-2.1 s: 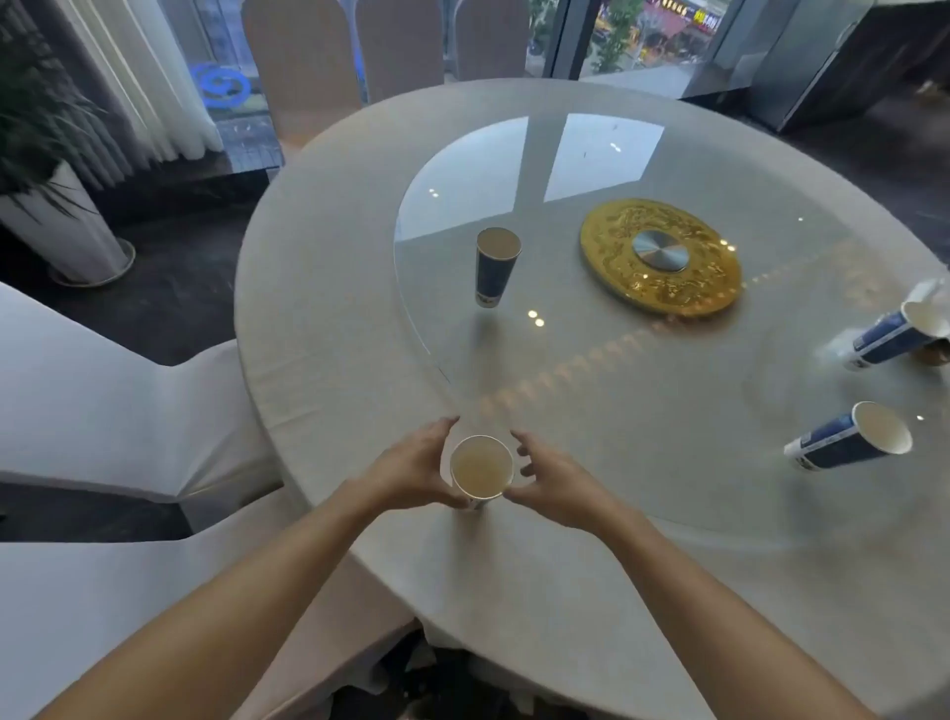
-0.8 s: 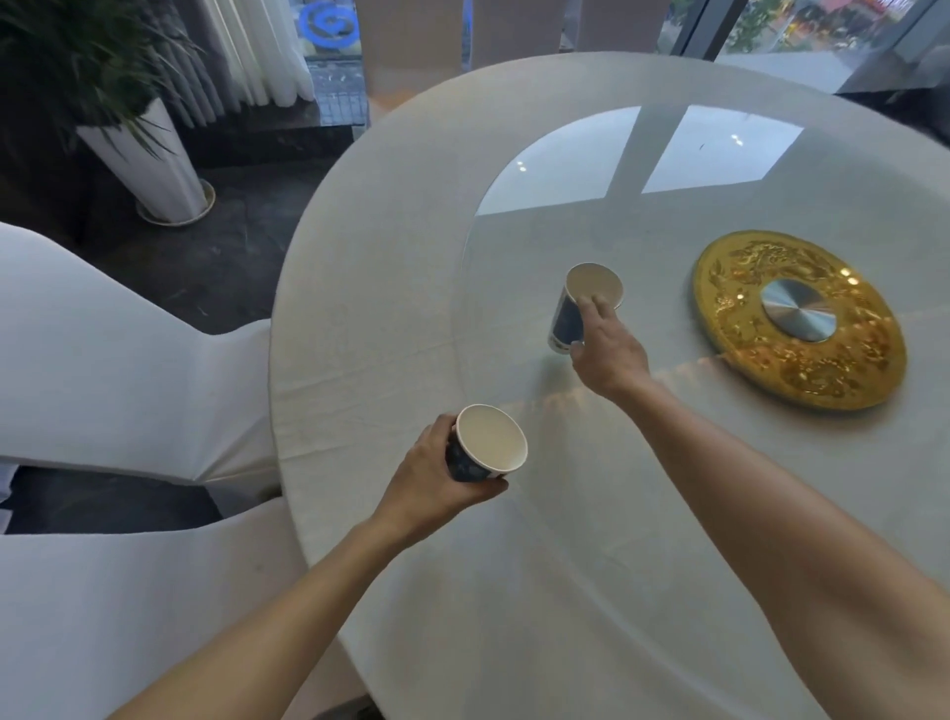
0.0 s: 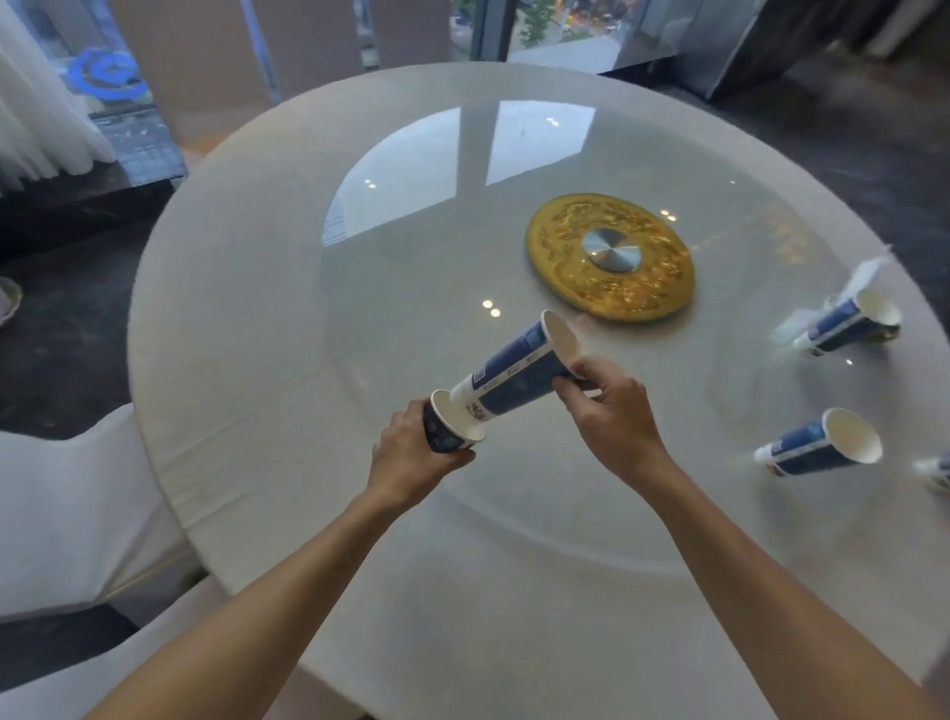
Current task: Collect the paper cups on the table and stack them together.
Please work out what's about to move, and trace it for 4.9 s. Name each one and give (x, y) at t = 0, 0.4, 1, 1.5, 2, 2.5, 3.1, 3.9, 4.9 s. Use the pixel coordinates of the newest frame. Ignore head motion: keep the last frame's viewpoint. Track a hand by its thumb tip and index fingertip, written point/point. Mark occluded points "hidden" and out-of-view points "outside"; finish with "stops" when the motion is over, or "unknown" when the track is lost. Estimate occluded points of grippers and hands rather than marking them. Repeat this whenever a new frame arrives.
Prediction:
blue paper cup: (445, 426) (542, 460) (718, 516) (801, 586) (802, 670) outside outside outside outside
blue paper cup: (517, 370) (579, 442) (742, 491) (818, 558) (814, 650) outside outside outside outside
blue paper cup: (818, 444) (818, 444) (818, 444) (822, 458) (887, 603) outside outside outside outside
left hand: (482, 455)/(443, 402) (578, 500)/(559, 428) (774, 539)/(730, 479) (853, 609)/(790, 542) (853, 714)/(794, 629) outside outside outside outside
right hand: (566, 383)/(559, 377) (612, 473)/(601, 466) (806, 499)/(801, 472) (862, 484)/(856, 489) outside outside outside outside outside

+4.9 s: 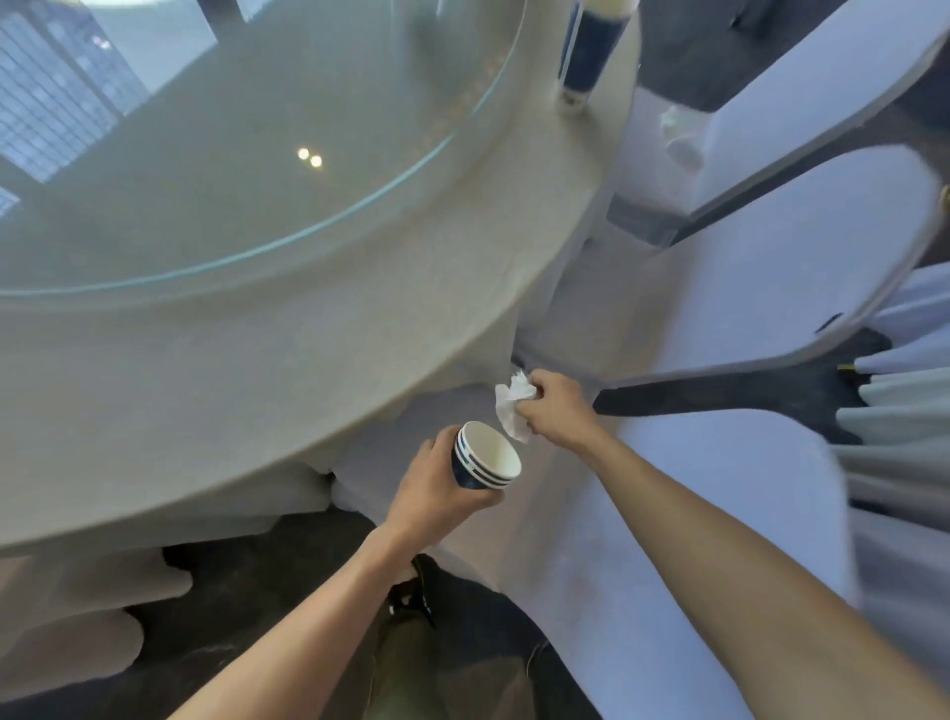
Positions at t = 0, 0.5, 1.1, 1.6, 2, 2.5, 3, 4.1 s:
blue paper cup: (466, 475) (573, 481) outside outside (936, 122) (911, 115) (795, 101) (731, 86)
blue paper cup: (473, 468) (583, 465) outside outside (938, 91) (904, 88) (789, 86) (726, 72)
blue paper cup: (488, 453) (644, 461) outside outside outside outside (827, 17) (759, 13)
blue paper cup: (591, 49) (591, 49) (591, 49) (591, 49) (591, 49) (591, 49) (591, 49) outside
crumpled white tissue: (515, 405) (603, 424) hidden hidden hidden hidden hidden hidden
left hand: (503, 495)/(475, 432) (663, 522)/(621, 409) outside outside outside/(934, 72) (933, 75)/(873, 73) (813, 77)/(755, 72) (764, 47)/(691, 68)
right hand: (522, 406)/(533, 408) (639, 460)/(684, 511) outside outside outside outside/(905, 15) outside outside

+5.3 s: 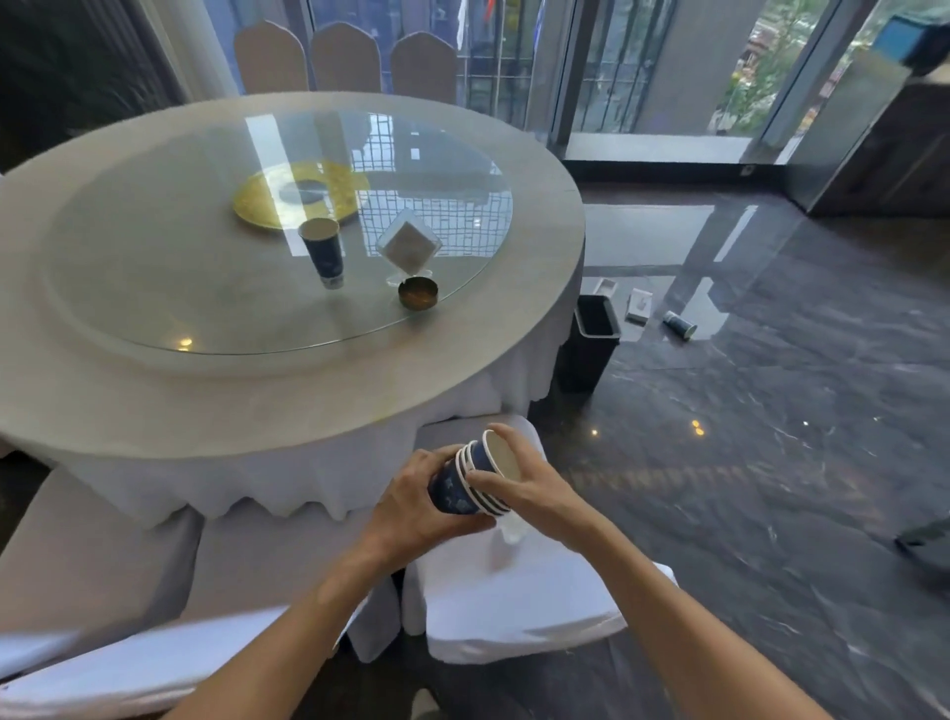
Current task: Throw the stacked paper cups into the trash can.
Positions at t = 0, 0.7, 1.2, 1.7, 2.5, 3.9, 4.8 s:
blue paper cup: (448, 491) (557, 460) (547, 409) (555, 397) (595, 453) (562, 522) hidden
blue paper cup: (465, 482) (568, 444) (514, 377) (517, 373) (588, 453) (559, 525) hidden
blue paper cup: (473, 478) (574, 432) (505, 365) (507, 365) (573, 448) (553, 531) (522, 347)
blue paper cup: (491, 462) (604, 381) (615, 410) (620, 445) (624, 463) (578, 501) (533, 366)
left hand: (497, 518)/(473, 445) (600, 458)/(560, 398) (540, 375)/(489, 369) (547, 370)/(492, 380) (603, 436)/(564, 449) (555, 510)/(553, 536) (541, 332)/(504, 342)
right hand: (471, 470)/(486, 427) (643, 346)/(637, 336) (617, 413)/(604, 344) (605, 459)/(559, 396) (618, 461)/(566, 442) (526, 512)/(503, 529) (521, 340)/(516, 347)

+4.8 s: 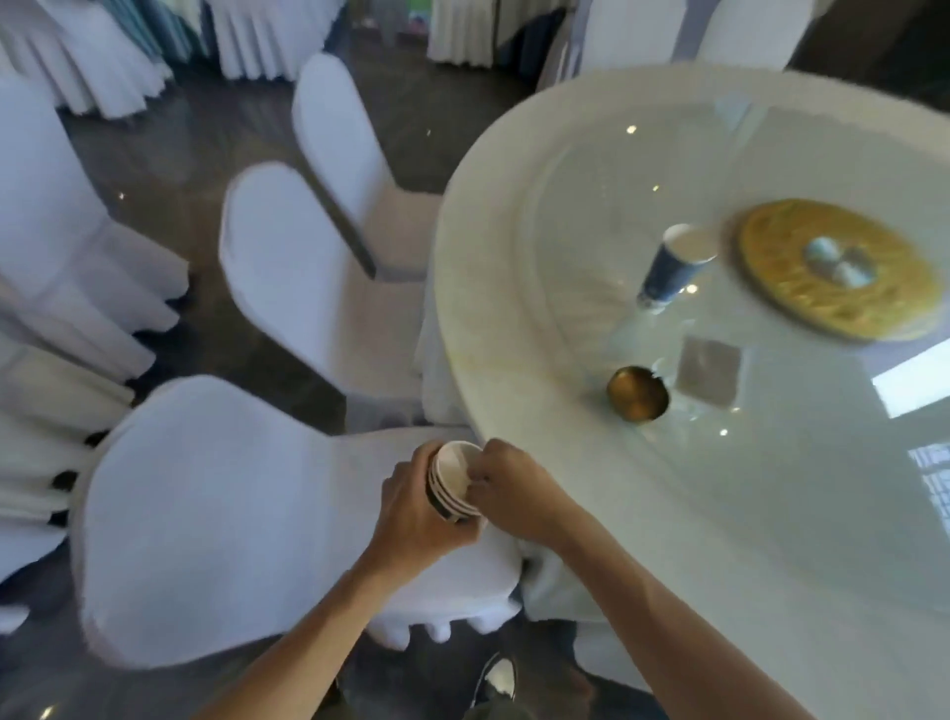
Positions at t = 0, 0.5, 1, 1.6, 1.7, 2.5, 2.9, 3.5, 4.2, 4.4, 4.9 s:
blue paper cup: hidden hidden hidden (600, 324) (596, 328) (591, 278) (617, 224) outside hidden hidden hidden
blue paper cup: hidden hidden hidden (605, 320) (601, 325) (596, 273) (622, 215) outside hidden hidden hidden
blue paper cup: (454, 478) (553, 440) (579, 379) (617, 305) (612, 312) (604, 257) (633, 188) outside outside outside outside
blue paper cup: (439, 505) (524, 455) (550, 391) (583, 350) (581, 359) (578, 313) (613, 280) outside outside outside hidden
blue paper cup: (675, 267) (675, 267) (675, 267) (675, 267) (668, 267) (668, 250) (697, 375) (793, 693) outside outside outside
left hand: (486, 522)/(464, 450) (561, 480)/(569, 420) (588, 415)/(596, 361) (630, 335)/(609, 291) (626, 340)/(601, 299) (626, 287)/(597, 244) (655, 220)/(620, 180) outside/(945, 476) outside outside outside
right hand: (476, 485)/(477, 484) (546, 444)/(534, 453) (574, 376)/(563, 389) (678, 252)/(702, 229) (666, 255)/(706, 222) (664, 240)/(717, 196) (686, 365)/(756, 316) (825, 710)/(903, 668) outside outside outside

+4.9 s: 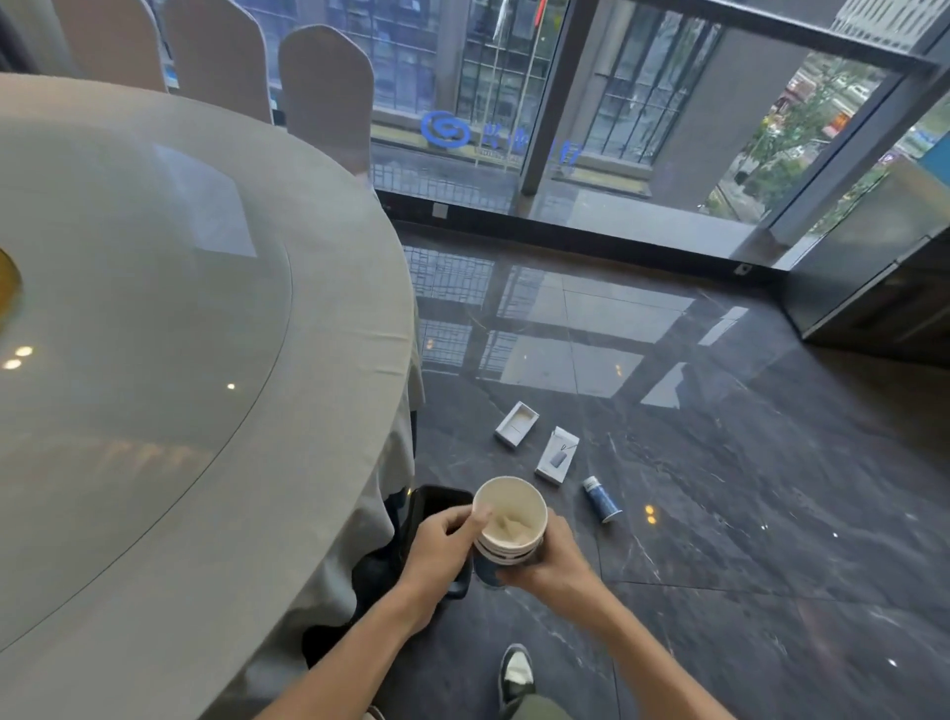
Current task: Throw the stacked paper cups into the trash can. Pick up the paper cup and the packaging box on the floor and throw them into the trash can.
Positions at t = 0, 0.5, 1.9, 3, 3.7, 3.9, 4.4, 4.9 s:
blue paper cup: (509, 514) (531, 470) (445, 523) hidden hidden hidden hidden hidden
blue paper cup: (601, 499) (601, 499) (601, 499) (601, 499) (601, 499) (601, 499) (598, 495) (597, 473)
crumpled white tissue: (509, 526) (515, 494) (443, 552) hidden hidden hidden hidden hidden
left hand: (490, 512)/(498, 520) (500, 487)/(504, 473) (443, 562)/(443, 569) (669, 378)/(646, 373) (647, 396)/(622, 381) (629, 427)/(612, 410) (593, 485)/(594, 466) (591, 473)/(590, 460)
right hand: (490, 572)/(503, 527) (541, 526)/(519, 489) (456, 548)/(455, 552) (697, 384)/(690, 376) (666, 410)/(673, 400) (642, 440)/(652, 438) (608, 494)/(617, 506) (609, 461)/(606, 455)

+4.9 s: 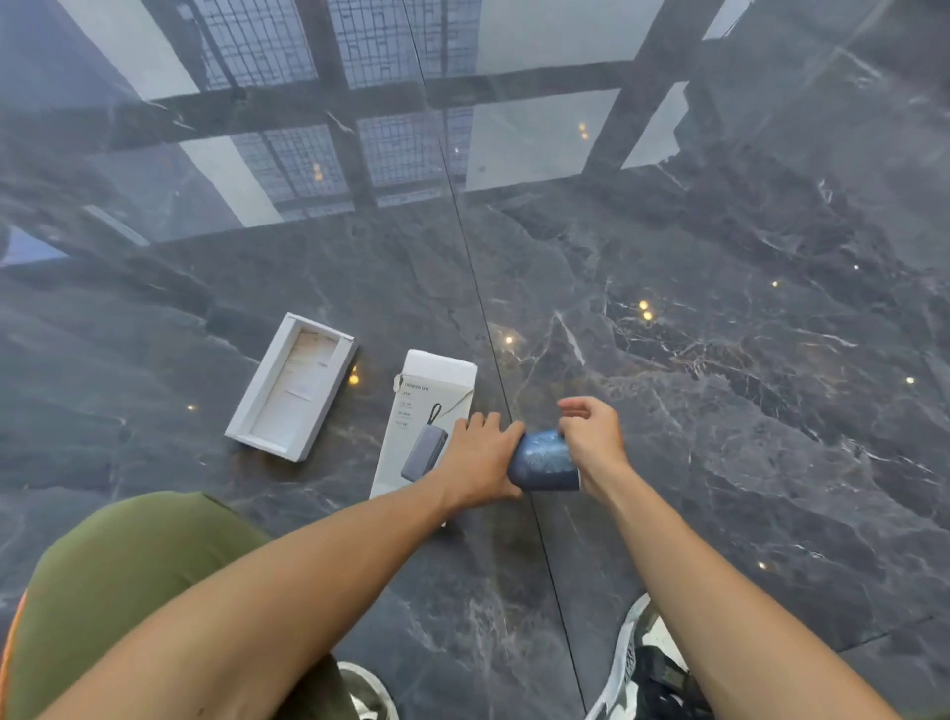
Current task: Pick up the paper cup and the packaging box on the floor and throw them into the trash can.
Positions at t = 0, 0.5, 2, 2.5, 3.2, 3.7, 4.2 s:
blue paper cup: (537, 460) (376, 361) (315, 388) (343, 387) (268, 341) hidden hidden
white power bank packaging box: (423, 430) (423, 430) (403, 365) (405, 401) (377, 322) hidden hidden
white inner box tray: (292, 387) (292, 387) (355, 395) hidden hidden hidden hidden
left hand: (515, 488)/(512, 437) (376, 414)/(360, 388) (330, 393)/(324, 384) (346, 390)/(357, 386) (231, 336)/(285, 320) unknown
right hand: (563, 429)/(554, 406) (453, 341)/(462, 336) (413, 370)/(416, 372) (412, 401)/(419, 401) (340, 319)/(397, 327) unknown

